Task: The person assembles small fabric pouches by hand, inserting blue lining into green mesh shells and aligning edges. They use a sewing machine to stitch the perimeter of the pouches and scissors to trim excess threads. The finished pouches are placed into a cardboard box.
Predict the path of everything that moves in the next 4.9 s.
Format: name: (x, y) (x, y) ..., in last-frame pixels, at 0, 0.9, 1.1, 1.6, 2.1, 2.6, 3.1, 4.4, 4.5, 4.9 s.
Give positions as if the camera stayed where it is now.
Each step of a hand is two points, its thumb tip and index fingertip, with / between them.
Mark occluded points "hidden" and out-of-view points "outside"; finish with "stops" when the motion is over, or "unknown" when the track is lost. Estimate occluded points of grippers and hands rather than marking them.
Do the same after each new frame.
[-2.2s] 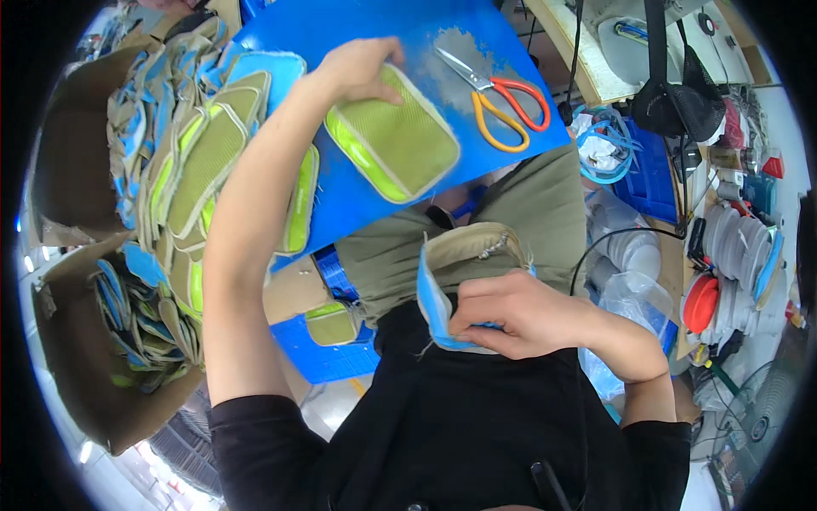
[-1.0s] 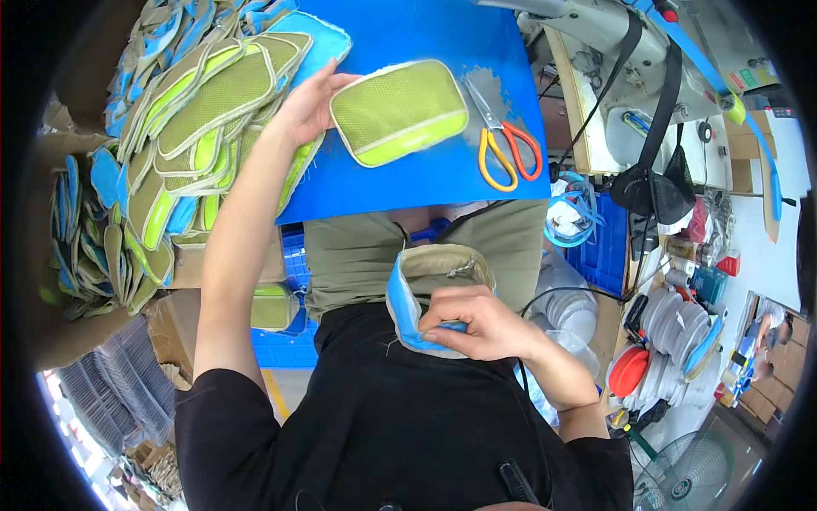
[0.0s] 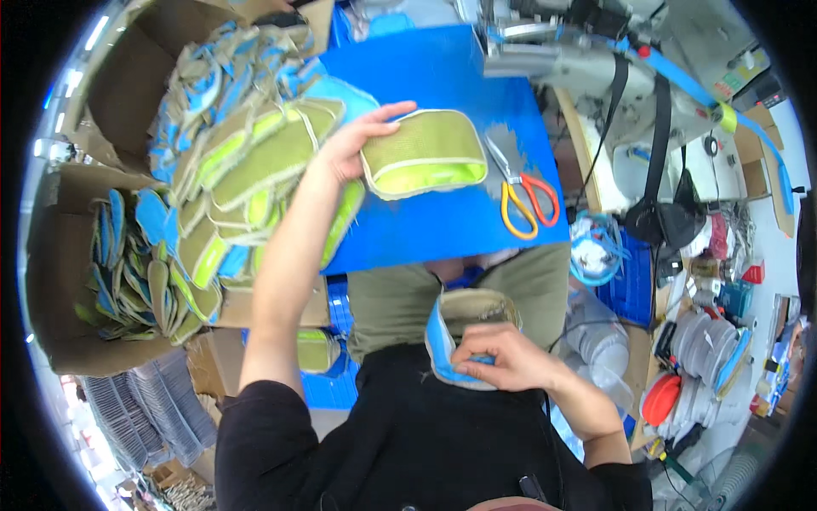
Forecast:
green mesh panel with blue lining: (424, 153) outside outside outside outside outside outside (348, 13) (340, 24) (325, 32)
left hand: (396, 123)/(415, 105) (235, 30)/outside (250, 32)/(276, 1) (270, 34)/(295, 6) (268, 33)/(296, 5) (263, 22)/outside (260, 2)/outside (285, 12)/outside (292, 28)/outside (267, 56)/(280, 35)

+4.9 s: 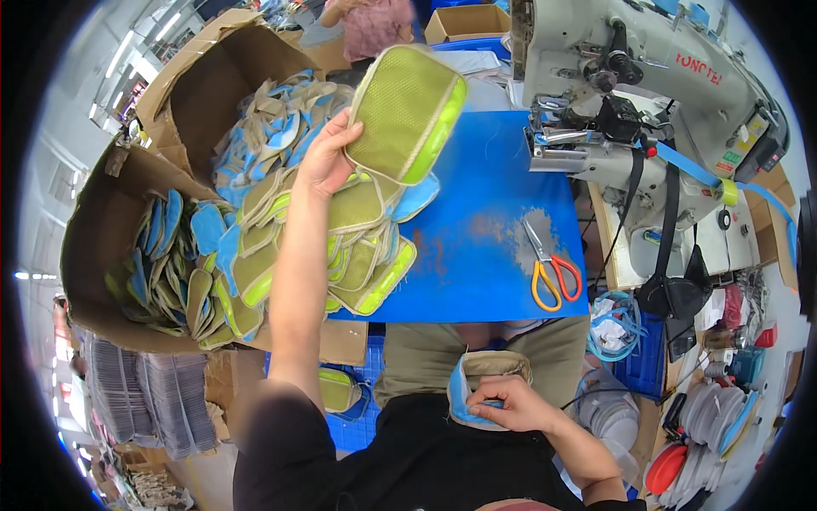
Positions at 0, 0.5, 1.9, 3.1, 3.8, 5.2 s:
green mesh panel with blue lining: (406, 115) (455, 185) (513, 271) (504, 281) (512, 284) (544, 243)
blue and tan zippered fabric loop: (483, 387) (484, 377) (494, 301) (493, 302) (500, 306) (498, 192)
left hand: (358, 125)/(368, 108) (428, 181)/(427, 181) (488, 280)/(484, 271) (477, 282)/(467, 280) (480, 285)/(468, 285) (506, 150)/(505, 136)
right hand: (472, 413)/(470, 407) (486, 395)/(483, 391) (528, 306)/(531, 301) (527, 306)/(539, 310) (533, 307)/(553, 314) (537, 192)/(517, 176)

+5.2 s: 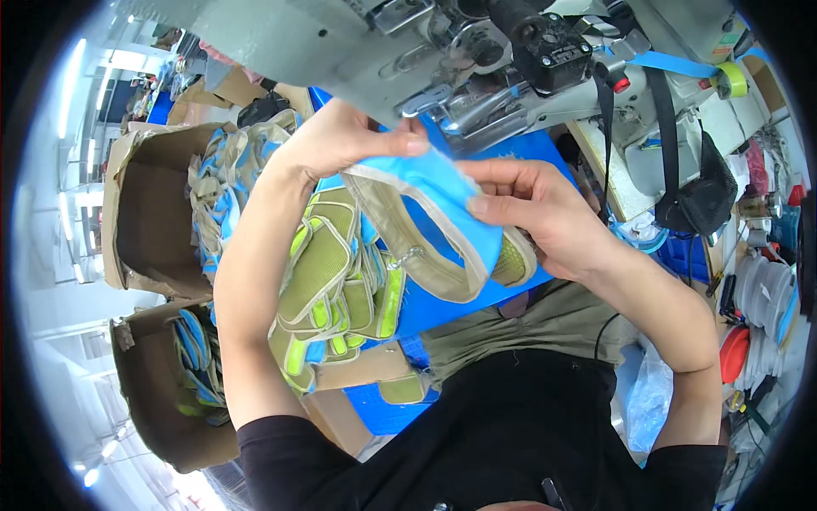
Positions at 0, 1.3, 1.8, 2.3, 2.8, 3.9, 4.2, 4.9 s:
green mesh panel with blue lining: (511, 253) (488, 214) (490, 212) (481, 186) (481, 172) (497, 190) (485, 186) (481, 177)
blue and tan zippered fabric loop: (431, 217) (439, 172) (442, 167) (438, 146) (445, 190) (470, 239) (465, 256) (455, 203)
left hand: (419, 152)/(413, 129) (375, 71)/(349, 68) (458, 140)/(456, 140) (455, 163)/(437, 152) (483, 251)/(484, 231) (438, 189)/(447, 150) (442, 185)/(438, 160) (473, 199)/(475, 184)
right hand: (473, 207)/(446, 183) (472, 148)/(458, 143) (478, 168)/(460, 161) (484, 165)/(475, 147) (497, 244)/(482, 234) (492, 265)/(499, 283) (506, 285)/(511, 289) (478, 205)/(474, 190)

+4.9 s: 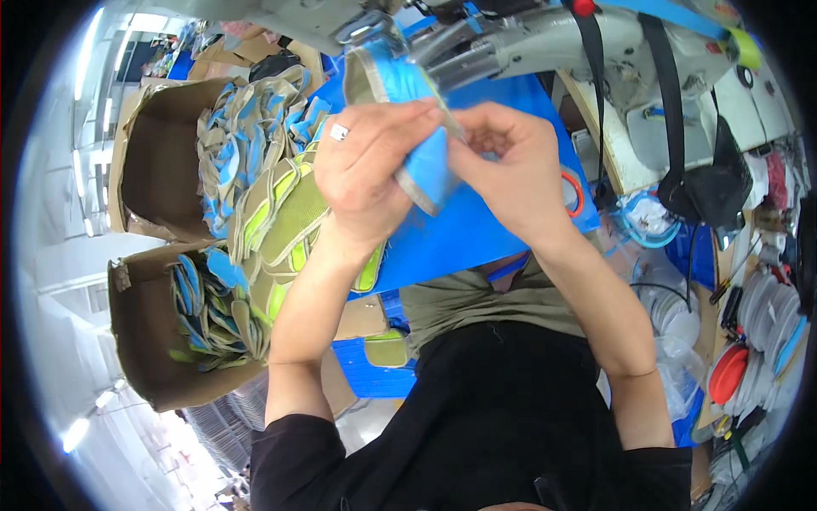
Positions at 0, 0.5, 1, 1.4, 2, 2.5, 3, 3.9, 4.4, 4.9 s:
green mesh panel with blue lining: (444, 115) (431, 106) (417, 97) (416, 95) (415, 92) (414, 90) (425, 104) (444, 129) (431, 124) (435, 124)
blue and tan zippered fabric loop: (415, 141) (416, 130) (397, 143) (414, 130) (411, 119) (387, 137) (411, 128) (423, 159) (404, 173) (400, 175)
left hand: (434, 138)/(432, 119) (425, 121)/(428, 99) (401, 117)/(385, 98) (434, 129)/(435, 114) (427, 100)/(426, 91) (400, 103)/(393, 84) (417, 125)/(426, 111) (419, 135)/(429, 108) (416, 134)/(414, 104) (417, 128)/(418, 102)
right hand: (441, 145)/(441, 131) (437, 130)/(436, 120) (431, 130)/(447, 92) (427, 123)/(436, 105) (417, 100)/(428, 79) (408, 114)/(429, 94) (423, 118)/(433, 97) (438, 141)/(430, 115) (431, 152)/(428, 119) (433, 148)/(430, 118)

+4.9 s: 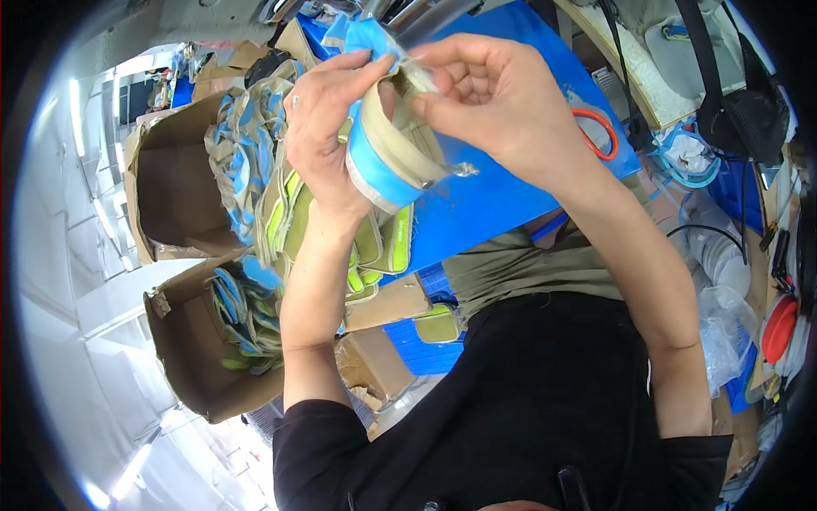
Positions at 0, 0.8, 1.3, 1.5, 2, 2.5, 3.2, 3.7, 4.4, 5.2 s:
green mesh panel with blue lining: (416, 80) hidden hidden hidden (410, 89) (410, 94) (413, 53) hidden hidden (383, 47)
blue and tan zippered fabric loop: (389, 147) (424, 130) (416, 116) (415, 115) (346, 104) (324, 91) (393, 115) (397, 103) (397, 92) (365, 90)
left hand: (398, 90)/(388, 61) (410, 114)/(407, 80) (397, 94)/(393, 61) (401, 91)/(393, 57) (361, 91)/(343, 61) (294, 87)/(293, 55) (408, 111)/(382, 69) (393, 92)/(381, 54) (393, 84)/(386, 49) (337, 48)/(360, 40)
right hand: (418, 108)/(411, 76) (424, 78)/(402, 52) (426, 69)/(401, 51) (416, 61)/(399, 43) (408, 87)/(401, 59) (404, 85)/(402, 55) (412, 81)/(405, 57) (403, 69)/(403, 40) (399, 54)/(401, 33) (387, 76)/(405, 55)

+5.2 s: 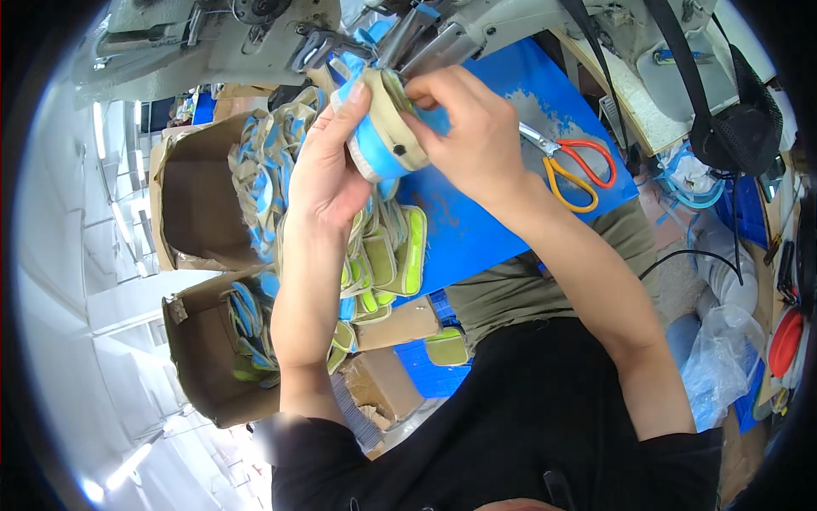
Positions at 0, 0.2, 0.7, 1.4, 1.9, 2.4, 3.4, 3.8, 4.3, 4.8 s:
green mesh panel with blue lining: (397, 89) (399, 90) (406, 91) (446, 140) (475, 179) (480, 167) (444, 137) (463, 161) (463, 157) (449, 142)
blue and tan zippered fabric loop: (382, 128) (385, 128) (392, 130) (410, 124) (415, 130) (415, 139) (396, 153) (409, 153) (412, 145) (401, 130)
left hand: (358, 90)/(377, 82) (362, 91)/(379, 83) (384, 101)/(391, 89) (407, 91)/(388, 79) (404, 78)/(376, 64) (411, 87)/(373, 63) (362, 113)/(373, 97) (407, 108)/(415, 104) (414, 102)/(416, 96) (396, 84)/(402, 81)
right hand: (401, 116)/(416, 97) (404, 117)/(418, 104) (412, 116)/(420, 100) (431, 125)/(432, 99) (425, 120)/(425, 96) (427, 104)/(419, 92) (431, 136)/(423, 110) (450, 159)/(439, 132) (459, 164)/(445, 136) (441, 144)/(428, 117)

